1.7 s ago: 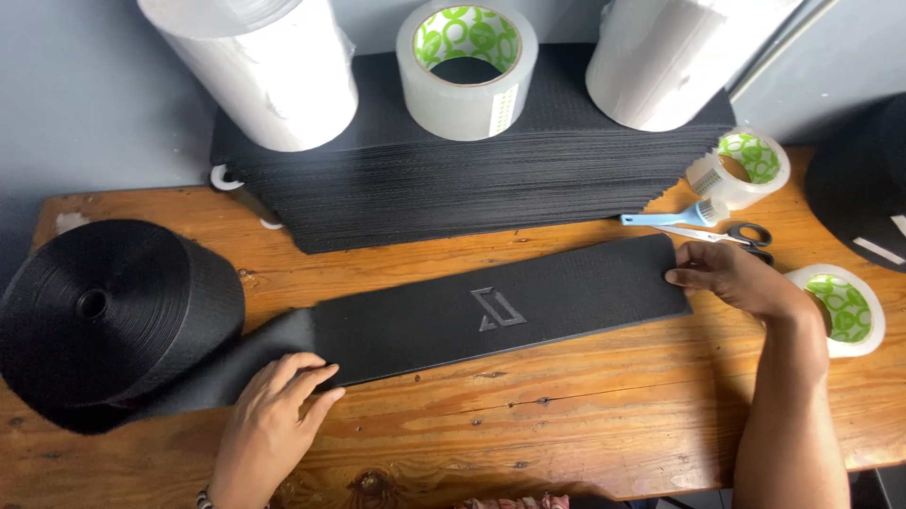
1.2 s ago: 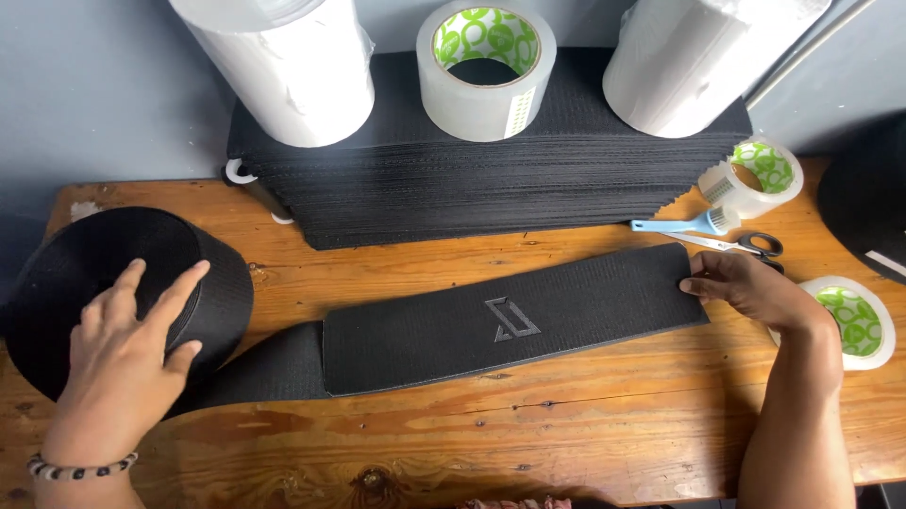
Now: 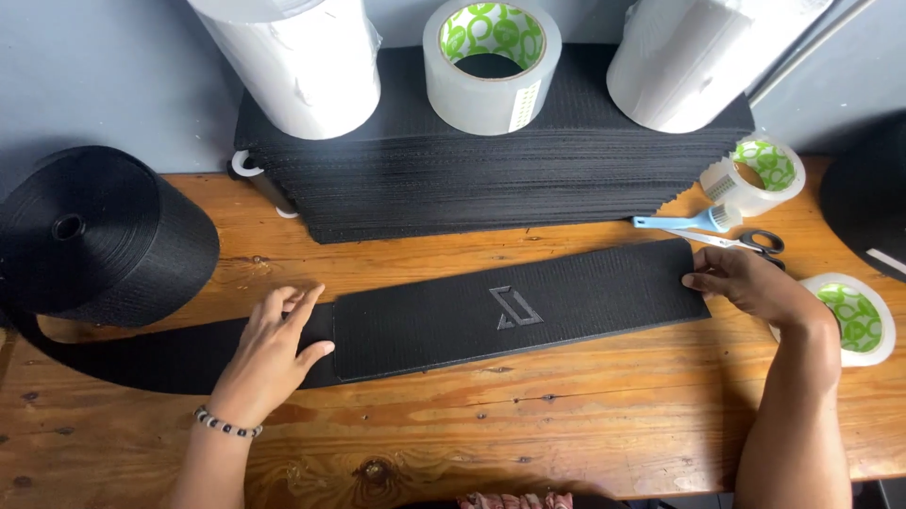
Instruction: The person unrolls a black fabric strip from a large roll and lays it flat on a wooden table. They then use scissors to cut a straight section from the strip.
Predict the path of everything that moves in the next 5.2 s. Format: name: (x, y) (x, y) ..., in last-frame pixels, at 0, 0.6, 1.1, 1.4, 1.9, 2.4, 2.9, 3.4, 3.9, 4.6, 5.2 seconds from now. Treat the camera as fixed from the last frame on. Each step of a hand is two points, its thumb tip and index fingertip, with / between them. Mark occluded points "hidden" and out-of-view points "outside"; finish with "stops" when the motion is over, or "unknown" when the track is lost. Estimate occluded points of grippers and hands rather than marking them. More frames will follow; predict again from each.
left hand: (329, 349)/(318, 288) (333, 295)/(334, 270) (337, 302)/(343, 283) (335, 303)/(338, 288) (332, 303)/(340, 287) (325, 302)/(334, 283) (326, 300)/(330, 283) (331, 301)/(333, 287) (327, 297)/(330, 283) (343, 295)/(341, 284) (345, 300)/(348, 286)
right hand: (686, 281)/(704, 293) (685, 274)/(695, 280) (686, 275)/(691, 278) (686, 275)/(694, 282) (690, 282)/(692, 276) (683, 271)/(704, 280) (683, 265)/(699, 271) (682, 265)/(701, 273) (678, 269)/(695, 276) (691, 262)/(708, 273) (692, 264)/(701, 271)

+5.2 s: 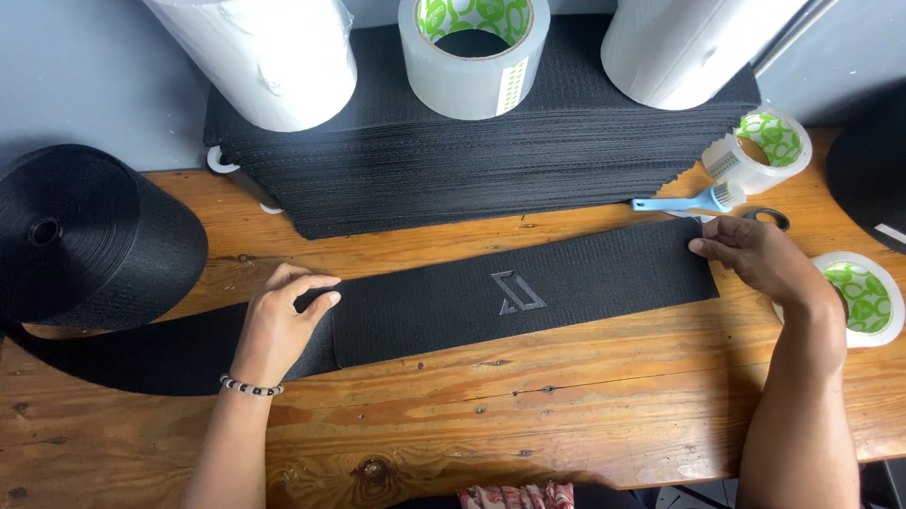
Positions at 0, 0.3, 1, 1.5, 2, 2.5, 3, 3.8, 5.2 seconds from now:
black fabric piece with logo: (520, 293) (515, 294) (516, 295) (518, 293) (502, 297) (500, 300) (500, 298) (499, 297) (530, 293)
left hand: (334, 297)/(336, 282) (331, 297)/(336, 290) (331, 297)/(333, 294) (335, 298)/(332, 287) (314, 300)/(315, 288) (313, 301)/(315, 290) (311, 300)/(316, 289) (310, 295)/(312, 287) (348, 298)/(347, 288)
right hand: (692, 246)/(702, 252) (687, 248)/(687, 242) (691, 249)/(689, 245) (694, 243)/(698, 227) (684, 253)/(696, 247) (680, 254)/(697, 251) (678, 254)/(698, 255) (679, 256)/(698, 258) (699, 244)/(716, 249)

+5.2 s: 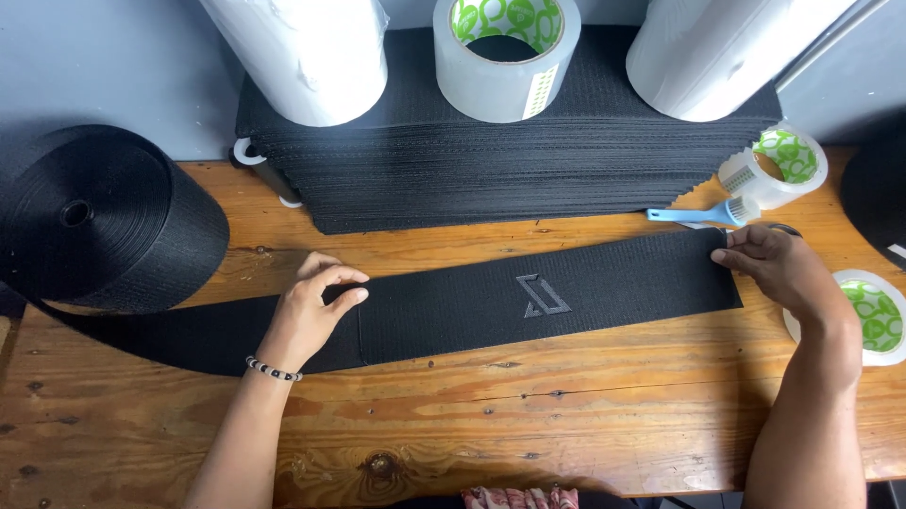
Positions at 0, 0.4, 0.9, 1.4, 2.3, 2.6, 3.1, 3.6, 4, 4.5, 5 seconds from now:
black fabric piece with logo: (544, 296) (544, 296) (494, 310) (474, 313) (527, 301) (559, 296) (579, 299) (580, 299) (580, 299) (579, 296) (560, 304)
left hand: (364, 293)/(363, 282) (363, 296)/(363, 287) (309, 315)/(310, 300) (288, 313)/(291, 296) (343, 311)/(336, 296) (377, 306)/(370, 295) (397, 301)/(388, 297) (398, 298)/(388, 295) (396, 297)/(390, 294) (397, 296)/(391, 297) (377, 299)/(372, 299)
right hand: (714, 255)/(730, 260) (715, 254)/(727, 255) (666, 268)/(681, 267) (649, 275)/(669, 274) (693, 256)/(706, 255) (722, 248)/(733, 246) (742, 258)/(756, 254) (740, 256)/(759, 246) (748, 253)/(748, 255) (746, 248)/(758, 249) (714, 269)/(738, 260)

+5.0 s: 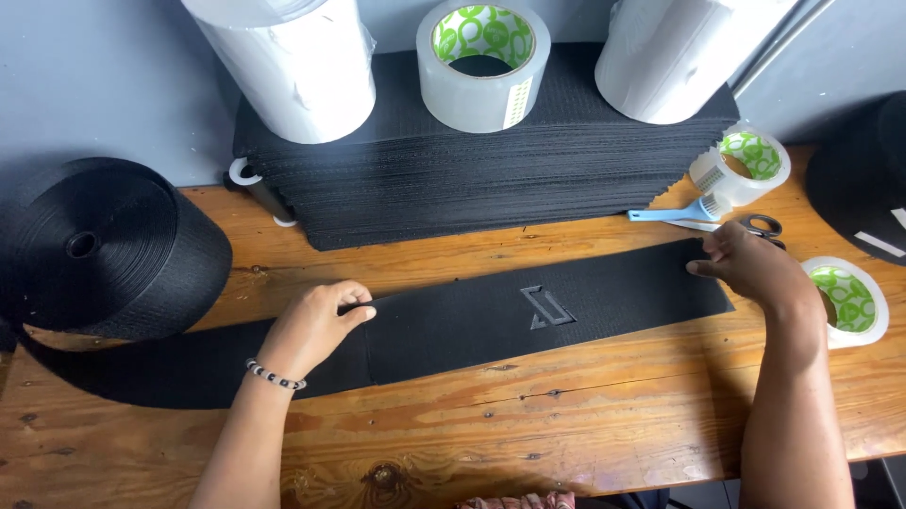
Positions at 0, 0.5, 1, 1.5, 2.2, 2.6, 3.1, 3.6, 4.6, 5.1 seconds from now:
left hand: (370, 313)/(365, 313) (354, 316)/(384, 285) (530, 353)/(530, 282) (549, 348)/(556, 288) stops
right hand: (692, 267)/(713, 257) (691, 273)/(673, 257) (691, 279)/(648, 258) (724, 242)/(713, 241) (697, 259)/(718, 269) (697, 259)/(715, 267) (703, 251)/(693, 238) (702, 250)/(693, 239) (714, 249)/(689, 248) (711, 248)/(689, 248)

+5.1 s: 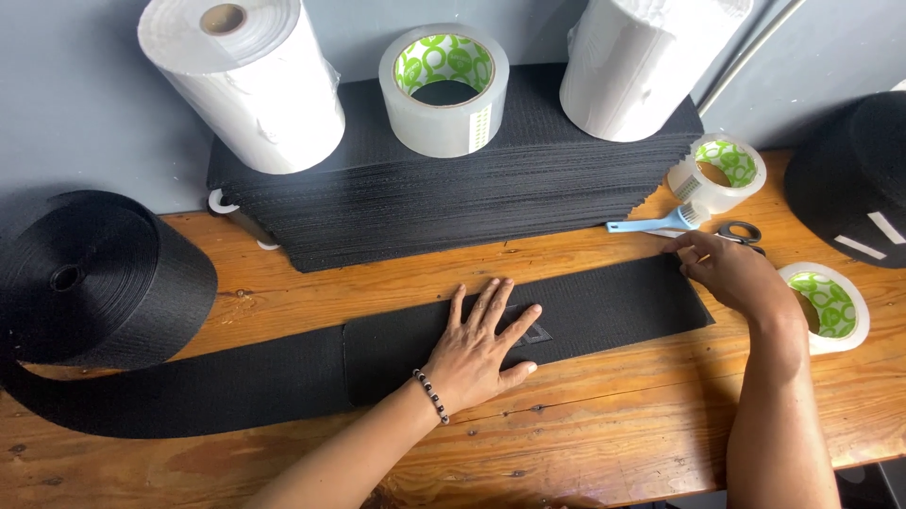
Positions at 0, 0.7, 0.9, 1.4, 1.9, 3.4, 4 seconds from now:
right hand: (692, 258)/(671, 258) (685, 261)/(676, 253) (687, 264)/(672, 257) (686, 254)/(671, 256) (687, 253)/(673, 257) (694, 265)/(695, 276) (695, 266)/(688, 260)

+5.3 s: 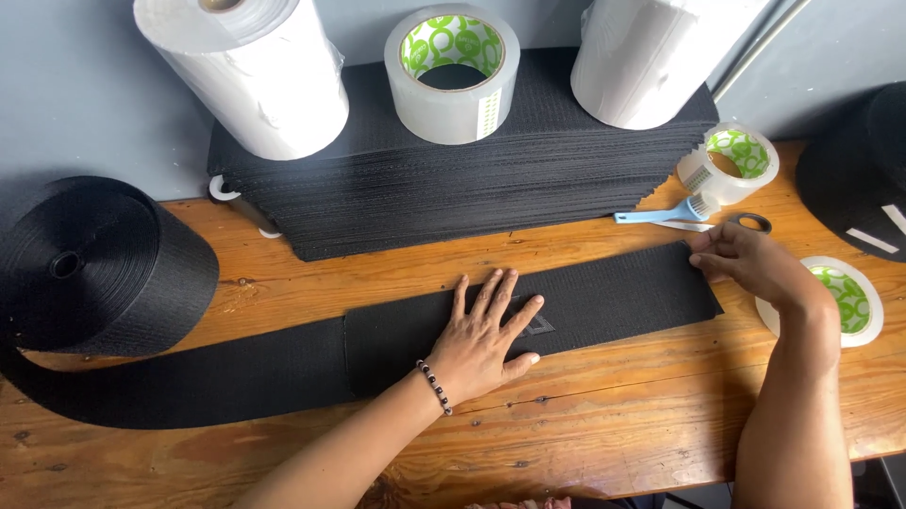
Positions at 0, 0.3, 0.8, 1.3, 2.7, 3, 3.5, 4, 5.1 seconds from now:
black fabric piece with logo: (528, 314) (527, 314) (528, 314) (528, 314) (527, 316) (525, 317) (528, 318) (527, 322) (590, 318)
clear tape roll with green core: (835, 301) (835, 301) (835, 301) (835, 301) (835, 301) (835, 301) (702, 285) (654, 289) (727, 290)
left hand: (538, 358)/(542, 298) (538, 359)/(542, 298) (537, 358)/(542, 298) (538, 358)/(543, 298) (538, 359)/(542, 299) (538, 359)/(541, 300) (539, 361)/(542, 301) (539, 362)/(543, 302) (602, 361)/(593, 289)
right hand: (697, 259)/(692, 250) (694, 259)/(692, 263) (693, 259)/(709, 274) (696, 262)/(703, 275) (726, 256)/(733, 242) (771, 293)/(810, 250) (680, 313)/(692, 235) (605, 306)/(622, 239) (573, 326)/(583, 253)

